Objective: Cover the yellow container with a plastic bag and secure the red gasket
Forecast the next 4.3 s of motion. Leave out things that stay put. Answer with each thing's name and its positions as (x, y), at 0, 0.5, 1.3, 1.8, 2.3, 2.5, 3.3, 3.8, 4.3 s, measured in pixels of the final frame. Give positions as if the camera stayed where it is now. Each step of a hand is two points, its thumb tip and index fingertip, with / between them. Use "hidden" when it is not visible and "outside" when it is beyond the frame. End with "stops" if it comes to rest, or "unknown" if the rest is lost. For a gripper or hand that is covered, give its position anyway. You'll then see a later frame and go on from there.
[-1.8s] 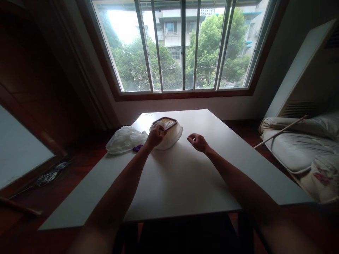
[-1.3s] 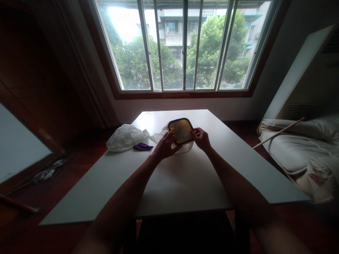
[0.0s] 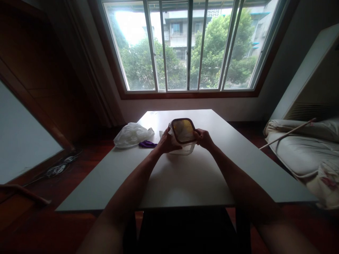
red square gasket: (184, 131) (187, 130) (189, 128) (190, 128) (191, 127) (191, 128) (190, 128) (202, 120) (210, 126)
white plastic bag: (182, 143) (182, 141) (183, 140) (184, 140) (184, 140) (184, 140) (186, 139) (183, 134) (180, 133)
left hand: (180, 149)/(173, 126) (181, 147)/(172, 124) (182, 146)/(173, 123) (182, 146)/(173, 124) (182, 146)/(173, 123) (183, 146)/(173, 123) (183, 146)/(175, 124) (182, 143)/(169, 127) (180, 141)/(170, 128)
right hand: (193, 132)/(193, 136) (195, 131)/(195, 130) (198, 128)/(198, 128) (200, 126)/(200, 127) (202, 125)/(201, 126) (201, 125)/(201, 126) (200, 127)/(200, 129) (208, 125)/(208, 126) (217, 129)/(217, 130)

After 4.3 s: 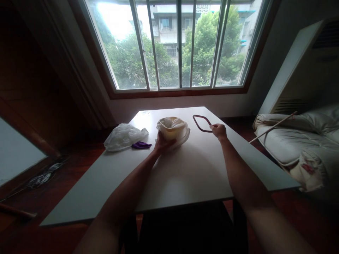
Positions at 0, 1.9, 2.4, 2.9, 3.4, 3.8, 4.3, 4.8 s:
yellow plastic container: (173, 132) (174, 133) (174, 133) (174, 133) (175, 136) (182, 140) stops
red square gasket: (203, 123) (214, 136) stops
white plastic bag: (174, 132) (173, 131) (173, 127) (173, 123) (174, 125) (181, 128) stops
left hand: (175, 140)/(163, 127) (168, 149)/(165, 133) (154, 136)/(155, 136) (152, 126)/(152, 122) (170, 133)/(165, 122) (173, 135)/(172, 128) (172, 137)/(169, 133) (165, 136)/(166, 137)
right hand: (210, 127)/(210, 128) (190, 136)/(188, 128) (189, 129)/(187, 127) (193, 127)/(193, 121) (189, 127)/(189, 120) (195, 122)/(193, 120) stops

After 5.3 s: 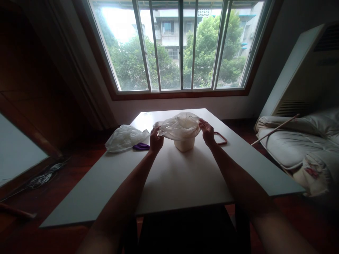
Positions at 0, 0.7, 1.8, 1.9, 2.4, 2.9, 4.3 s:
yellow plastic container: (184, 143) (184, 143) (184, 143) (184, 143) (184, 143) (184, 143) (184, 133)
white plastic bag: (180, 126) (178, 127) (178, 129) (178, 130) (176, 127) (177, 128) (173, 136)
left hand: (163, 132)/(162, 126) (161, 129)/(154, 118) (168, 132)/(166, 131) (171, 134)/(170, 139) (162, 132)/(159, 132) (153, 131)/(156, 131) (169, 134)/(167, 133)
right hand: (199, 123)/(198, 120) (200, 122)/(202, 115) (188, 130)/(188, 121) (188, 130)/(187, 122) (188, 130)/(191, 118) (196, 126)/(199, 115) (185, 134)/(183, 128)

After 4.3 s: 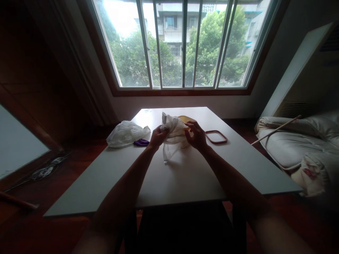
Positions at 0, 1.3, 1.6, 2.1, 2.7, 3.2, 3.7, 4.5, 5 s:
yellow plastic container: (185, 130) (187, 130) (186, 128) (184, 128) (177, 125) (178, 125) (174, 128) stops
white plastic bag: (174, 133) (175, 129) (177, 128) (176, 131) (177, 133) (180, 141) (181, 142) (187, 133) (193, 124)
left hand: (170, 130)/(168, 129) (164, 125)/(160, 122) (181, 137)/(164, 122) (177, 138)/(174, 142) (188, 145)/(190, 132) (177, 133)/(170, 128) (179, 141)/(160, 120) (175, 138)/(165, 121) (176, 141)/(164, 120)
right hand: (186, 131)/(184, 125) (188, 128)/(190, 124) (185, 131)/(187, 125) (187, 131)/(187, 125) (178, 134)/(188, 123) (186, 133)/(188, 125) (185, 136)/(185, 128) (197, 127)/(194, 125) (208, 119)/(205, 116)

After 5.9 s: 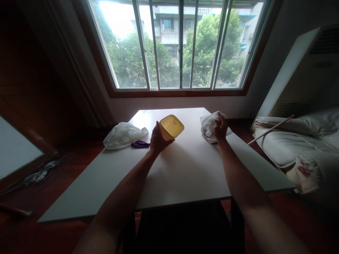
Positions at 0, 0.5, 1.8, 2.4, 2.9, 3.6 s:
yellow plastic container: (171, 128) (171, 128) (164, 130) (163, 123) stops
white plastic bag: (212, 127) (211, 130) (209, 126) (199, 129) (185, 140) (176, 139)
left hand: (174, 140)/(156, 120) (174, 140)/(158, 120) (169, 131)/(150, 120) (167, 125)/(152, 118) (179, 141)/(176, 143) (158, 131)/(158, 131)
right hand: (216, 121)/(217, 113) (215, 124)/(216, 118) (210, 121)/(211, 112) (199, 123)/(199, 115) (184, 141)/(177, 131) (194, 130)/(193, 130)

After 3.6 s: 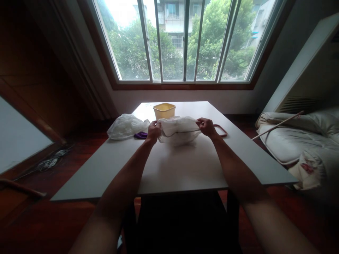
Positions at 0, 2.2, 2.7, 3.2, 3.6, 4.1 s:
left hand: (160, 123)/(161, 122) (176, 135)/(172, 137) (174, 126)/(174, 125) (178, 134)/(180, 129) (175, 139)/(178, 132) (179, 142)/(178, 140)
right hand: (197, 122)/(196, 122) (193, 134)/(192, 131) (173, 139)/(174, 135) unknown

